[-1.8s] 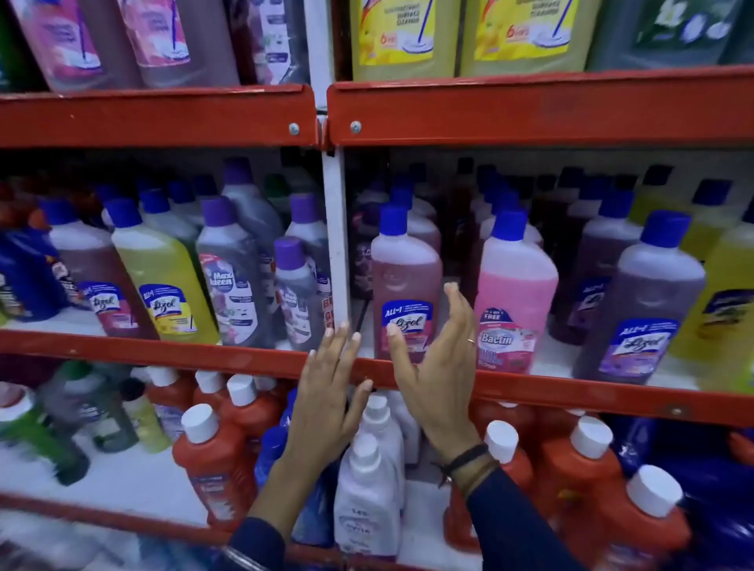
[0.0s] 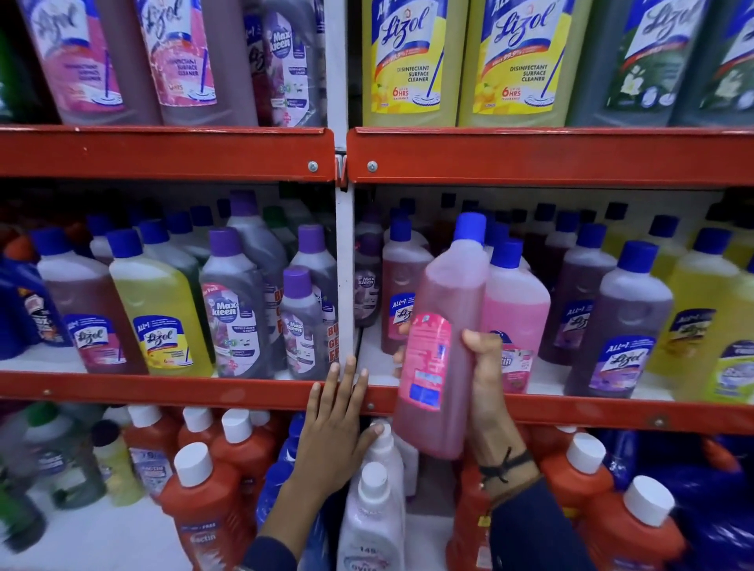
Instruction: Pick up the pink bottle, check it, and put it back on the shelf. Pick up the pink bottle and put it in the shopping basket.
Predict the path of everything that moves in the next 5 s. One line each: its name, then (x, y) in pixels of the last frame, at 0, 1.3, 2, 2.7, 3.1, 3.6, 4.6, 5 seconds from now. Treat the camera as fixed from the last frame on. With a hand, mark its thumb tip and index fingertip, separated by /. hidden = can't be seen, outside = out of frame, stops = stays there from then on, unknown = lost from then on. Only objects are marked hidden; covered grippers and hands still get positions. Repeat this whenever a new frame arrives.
dark pink Lizol bottle: (442, 341) (410, 315) stops
bright pink Bactin bottle: (514, 320) (514, 320) (508, 318) (569, 336) (570, 367) (626, 345) outside outside
left hand: (379, 413)/(358, 371) (385, 421)/(360, 367) (422, 431)/(379, 381) (420, 433)/(376, 382) (420, 432)/(376, 382) (612, 449)/(574, 365) outside outside
right hand: (439, 346)/(402, 330) (377, 328)/(448, 299) (461, 352)/(539, 320) (552, 361)/(525, 330) (555, 389)/(523, 356) (617, 370)/(600, 315) outside outside

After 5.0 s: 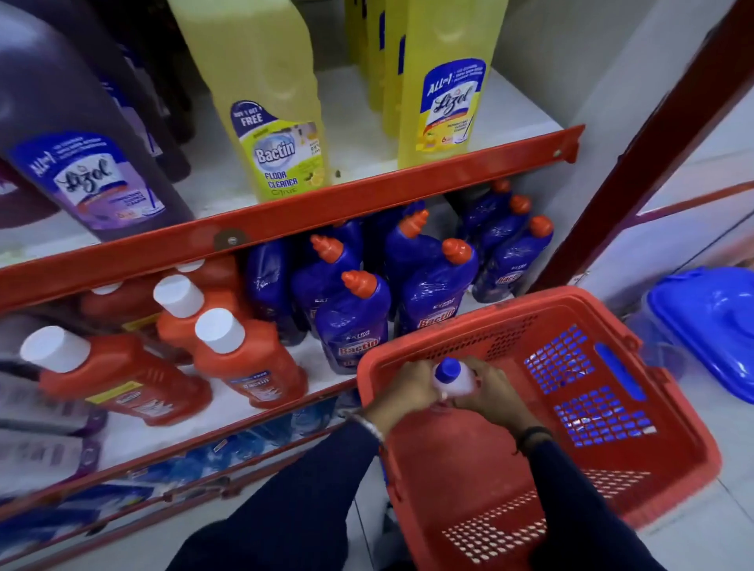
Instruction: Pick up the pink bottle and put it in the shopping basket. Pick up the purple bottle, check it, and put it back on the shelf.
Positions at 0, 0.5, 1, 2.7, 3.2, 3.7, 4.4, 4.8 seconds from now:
purple Lizol bottle: (71, 135) (71, 135) (71, 135) hidden outside outside (74, 116) (61, 115)
left hand: (446, 395)/(442, 371) (450, 399)/(441, 373) (330, 352)/(341, 326) (47, 279)/(13, 220) (20, 272)/(9, 219) (32, 274)/(8, 219) (39, 276)/(6, 217) (32, 277)/(10, 223)
right hand: (450, 408)/(449, 372) (449, 409)/(453, 377) (381, 342)/(384, 307) unknown

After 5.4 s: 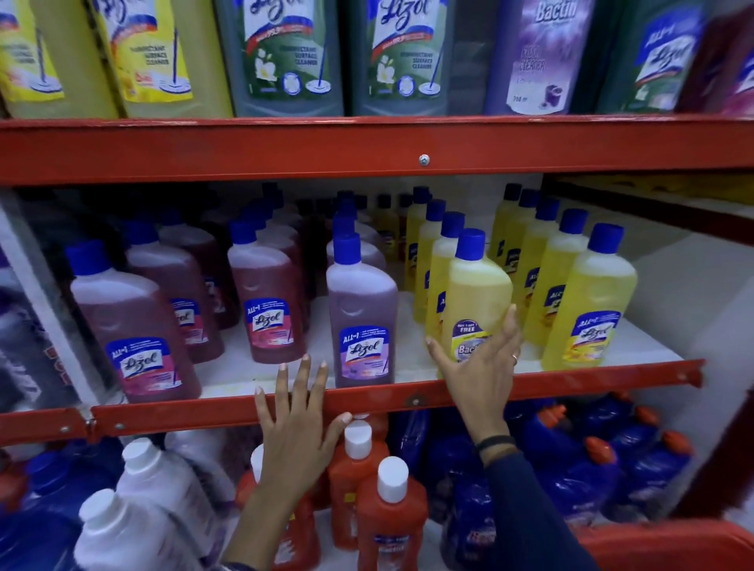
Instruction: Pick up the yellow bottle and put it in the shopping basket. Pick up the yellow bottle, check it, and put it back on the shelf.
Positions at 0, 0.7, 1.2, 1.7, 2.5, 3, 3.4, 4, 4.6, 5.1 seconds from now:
yellow Bactin bottle: (474, 304) (484, 335) (467, 388) (503, 372) outside outside outside outside hidden hidden
yellow Lizol bottle: (591, 303) (591, 303) (591, 303) (591, 303) (591, 303) (591, 303) (591, 303) (591, 303) (613, 289) (610, 311)
left hand: (347, 406)/(322, 370) (344, 409)/(322, 372) (343, 420)/(323, 376) (492, 466)/(470, 368) outside outside outside (514, 401)/(495, 373) (456, 435)/(450, 371) (489, 419)/(451, 372)
right hand: (427, 338)/(510, 304) (455, 357)/(473, 310) (450, 408)/(452, 359) (496, 384)/(505, 330) outside outside outside (575, 341)/(634, 314) (576, 301)/(616, 273) unknown

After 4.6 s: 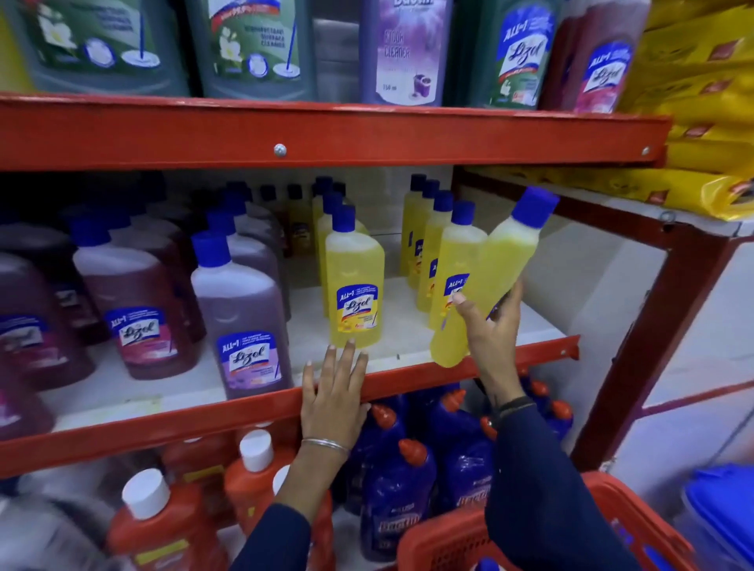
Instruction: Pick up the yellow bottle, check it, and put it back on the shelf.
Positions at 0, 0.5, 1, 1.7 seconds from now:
yellow Lizol bottle: (491, 279) (483, 302) (473, 330) (480, 294)
left hand: (360, 433)/(354, 368) (388, 414)/(355, 369) (386, 413)/(356, 369) (384, 407)/(355, 366)

